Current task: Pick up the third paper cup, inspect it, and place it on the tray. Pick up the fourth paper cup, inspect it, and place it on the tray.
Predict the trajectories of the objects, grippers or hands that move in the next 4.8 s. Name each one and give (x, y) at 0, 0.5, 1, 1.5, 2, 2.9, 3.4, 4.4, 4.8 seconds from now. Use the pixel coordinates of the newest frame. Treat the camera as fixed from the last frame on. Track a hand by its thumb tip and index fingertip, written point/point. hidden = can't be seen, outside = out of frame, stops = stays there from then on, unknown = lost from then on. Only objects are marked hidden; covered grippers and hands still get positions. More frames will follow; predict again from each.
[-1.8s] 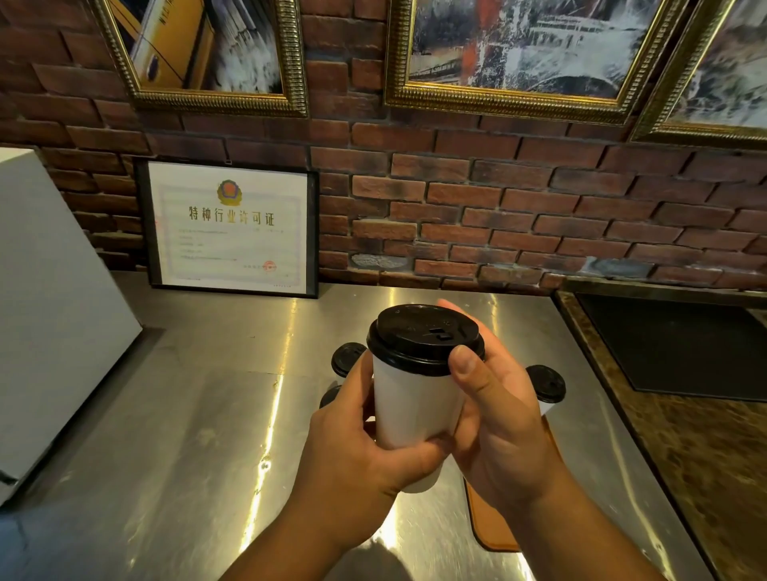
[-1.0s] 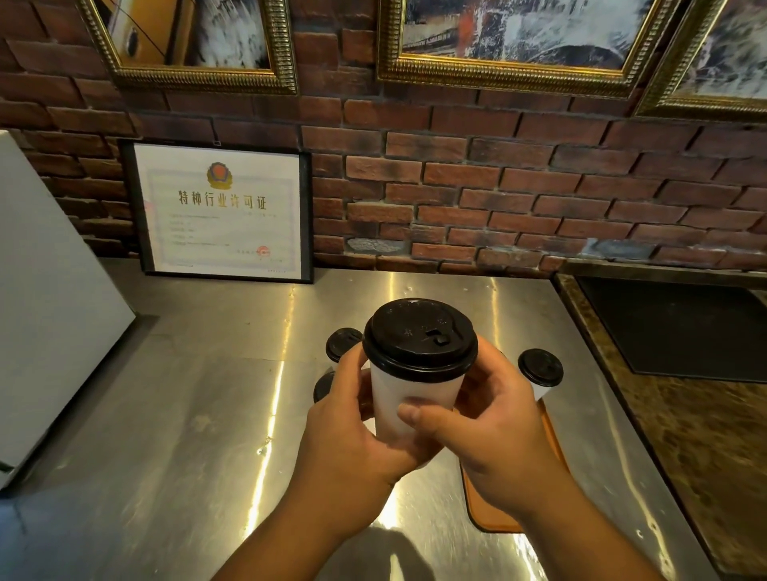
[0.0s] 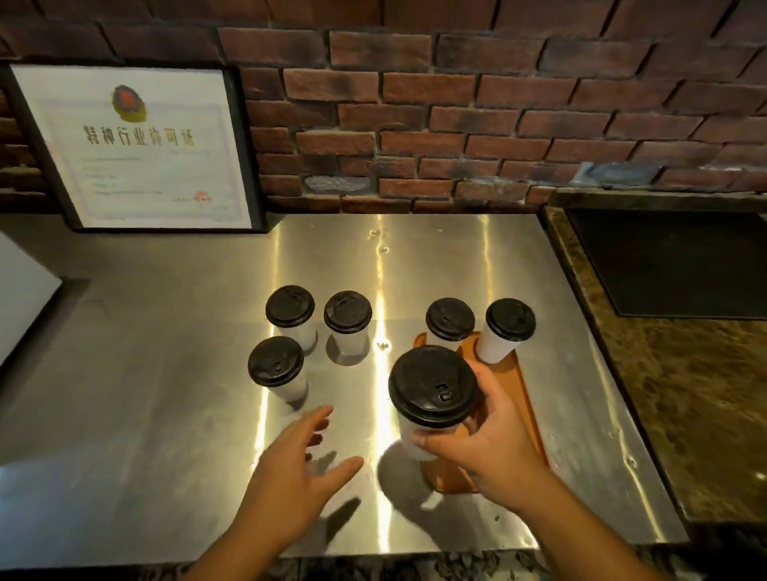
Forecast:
white paper cup with black lid: (430, 403) (459, 373) (455, 374) (452, 375) (441, 382) stops
white paper cup with black lid: (280, 370) (280, 370) (280, 370) (280, 370) (280, 370) (282, 368) (282, 363) (245, 361) (186, 336)
left hand: (367, 455)/(336, 399) (320, 471)/(259, 434) (328, 490)/(266, 428) (326, 487)/(265, 426) (285, 475)/(254, 419) (286, 478)/(248, 412) (286, 478)/(250, 412) (277, 459)/(235, 330) (160, 506)/(153, 300)
right hand: (410, 437)/(434, 361) (448, 400)/(463, 349) (444, 400)/(457, 353) (442, 404)/(456, 357) (422, 472)/(418, 464) (270, 396)/(290, 351) (273, 388)/(286, 344) (212, 418)/(260, 304) (166, 407)/(235, 254)

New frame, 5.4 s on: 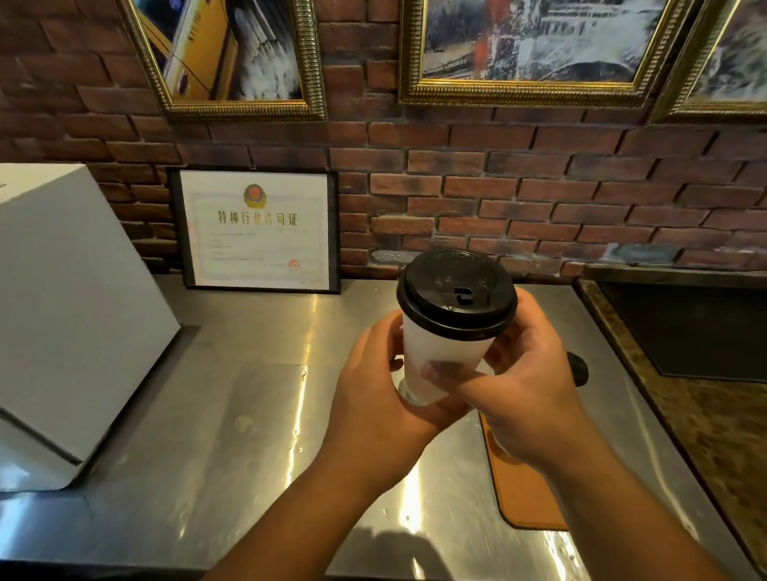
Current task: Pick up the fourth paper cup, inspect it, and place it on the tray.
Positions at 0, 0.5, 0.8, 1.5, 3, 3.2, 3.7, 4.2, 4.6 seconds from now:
white paper cup with black lid: (449, 328) (461, 333) (462, 335) (470, 336) (471, 342) (466, 341) (453, 339) (451, 337) (457, 335)
left hand: (480, 390)/(429, 314) (482, 397)/(438, 329) (498, 393)/(446, 315) (490, 406)/(451, 325) (489, 415)/(436, 327) (495, 420)/(434, 322) (489, 420)/(430, 318) (481, 423)/(422, 317) (489, 421)/(425, 316)
right hand: (422, 381)/(459, 288) (429, 388)/(471, 295) (431, 389)/(471, 299) (445, 390)/(477, 291) (443, 407)/(474, 306) (442, 400)/(473, 300) (435, 389)/(462, 295) (433, 381)/(460, 294) (442, 369)/(466, 291)

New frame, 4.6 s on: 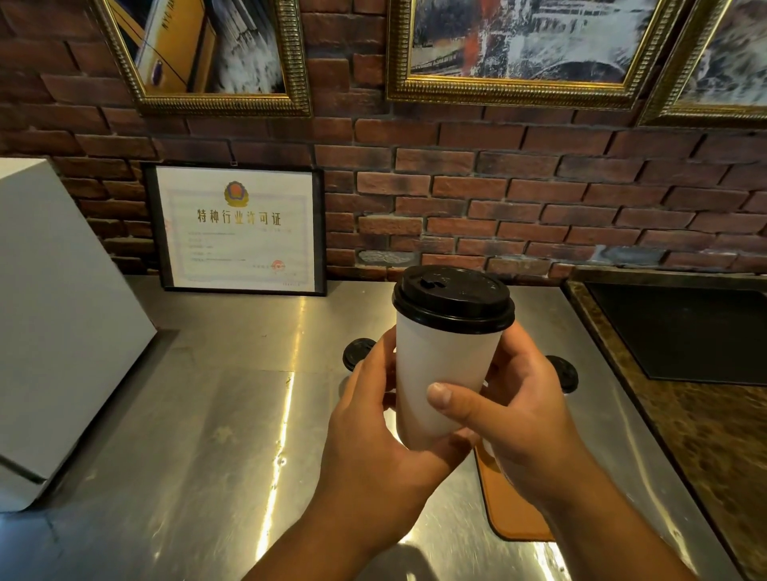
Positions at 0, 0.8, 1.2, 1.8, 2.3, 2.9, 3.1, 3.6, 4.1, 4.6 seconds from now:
left hand: (481, 450)/(412, 333) (498, 438)/(428, 327) (498, 438)/(427, 323) (492, 438)/(424, 323) (485, 435)/(421, 331) (486, 438)/(417, 331) (484, 439)/(417, 334) (483, 444)/(417, 346) (475, 448)/(420, 351) (466, 451)/(420, 363)
right hand: (430, 395)/(456, 305) (442, 396)/(472, 308) (445, 391)/(470, 302) (433, 386)/(456, 304) (428, 398)/(461, 310) (423, 414)/(454, 313) (425, 424)/(453, 317) (419, 444)/(451, 326) (407, 446)/(450, 327) (413, 441)/(457, 325)

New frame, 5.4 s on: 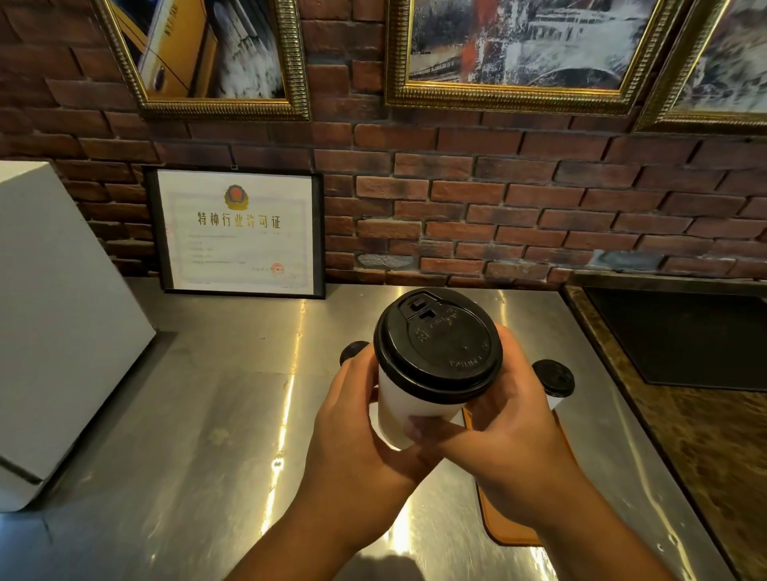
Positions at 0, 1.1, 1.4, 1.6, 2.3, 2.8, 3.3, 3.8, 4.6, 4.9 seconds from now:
white paper cup with black lid: (429, 367) (437, 354) (440, 349) (438, 348) (436, 350) (436, 342) (432, 338) (435, 333) (426, 336) (426, 338)
left hand: (466, 450)/(418, 350) (465, 428)/(411, 329) (470, 430)/(414, 325) (467, 428)/(408, 324) (470, 428)/(406, 321) (474, 424)/(409, 316) (472, 424)/(409, 313) (469, 418)/(409, 313) (467, 416)/(404, 312) (464, 414)/(402, 310)
right hand: (399, 430)/(442, 318) (412, 415)/(446, 309) (416, 406)/(452, 304) (417, 405)/(447, 305) (412, 396)/(448, 301) (419, 380)/(446, 295) (415, 372)/(445, 294) stops

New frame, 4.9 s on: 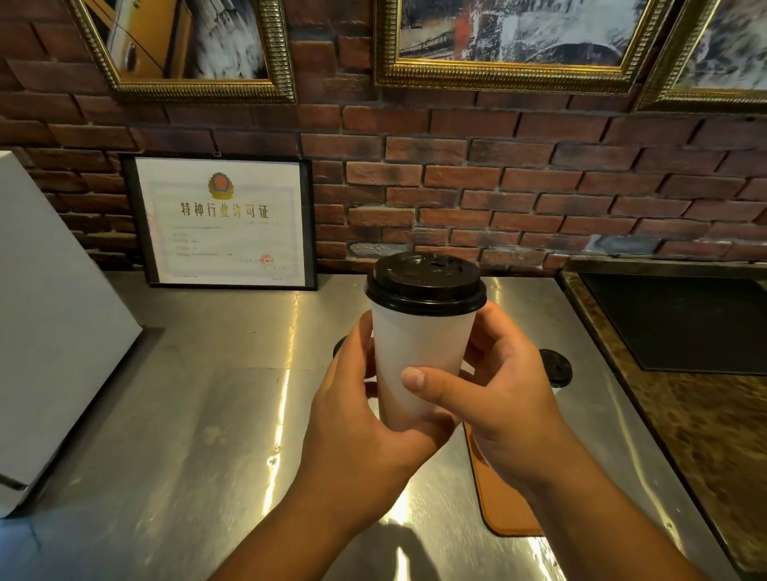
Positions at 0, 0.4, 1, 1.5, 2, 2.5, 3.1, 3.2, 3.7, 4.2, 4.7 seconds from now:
white paper cup with black lid: (421, 340) (423, 342) (426, 346) (424, 350) (422, 353) (427, 354) (429, 359) stops
left hand: (463, 422)/(394, 310) (464, 424)/(387, 308) (467, 436)/(392, 312) (473, 439)/(395, 318) (469, 433)/(395, 316) (473, 433)/(404, 319) (476, 435)/(405, 322) (479, 441)/(407, 323) (480, 450)/(405, 322) (477, 450)/(412, 329) (477, 447)/(406, 318)
right hand: (407, 378)/(437, 292) (411, 374)/(440, 291) (411, 383)/(442, 294) (409, 391)/(440, 295) (411, 403)/(441, 299) (412, 410)/(447, 304) (411, 414)/(446, 308) (413, 414)/(451, 309) (416, 416)/(453, 307) (413, 411)/(448, 304) (417, 398)/(451, 301)

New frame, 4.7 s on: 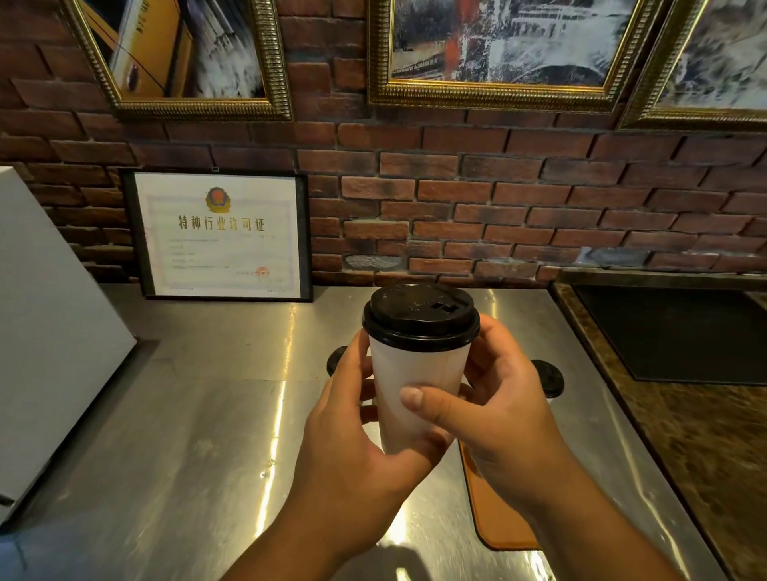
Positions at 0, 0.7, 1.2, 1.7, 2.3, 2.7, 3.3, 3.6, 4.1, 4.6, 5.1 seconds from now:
white paper cup with black lid: (418, 368) (422, 362) (423, 362) (420, 363) (421, 370) (423, 376) (440, 397) (450, 405) (444, 396) (450, 400) (452, 408)
left hand: (460, 453)/(391, 328) (461, 444)/(393, 325) (453, 424)/(395, 322) (452, 421)/(393, 321) (471, 428)/(395, 317) (476, 444)/(399, 327) (489, 465)/(414, 337) (495, 466)/(424, 343) (497, 463)/(414, 340) (508, 465)/(425, 341) (506, 477)/(419, 346)
right hand: (401, 405)/(435, 312) (411, 392)/(448, 306) (412, 388)/(451, 302) (407, 400)/(443, 309) (471, 305)/(425, 292) (466, 330)/(435, 298) (503, 285)/(421, 313) (512, 280)/(422, 320) (451, 363)/(445, 307) (449, 371)/(470, 299) (447, 381)/(474, 305)

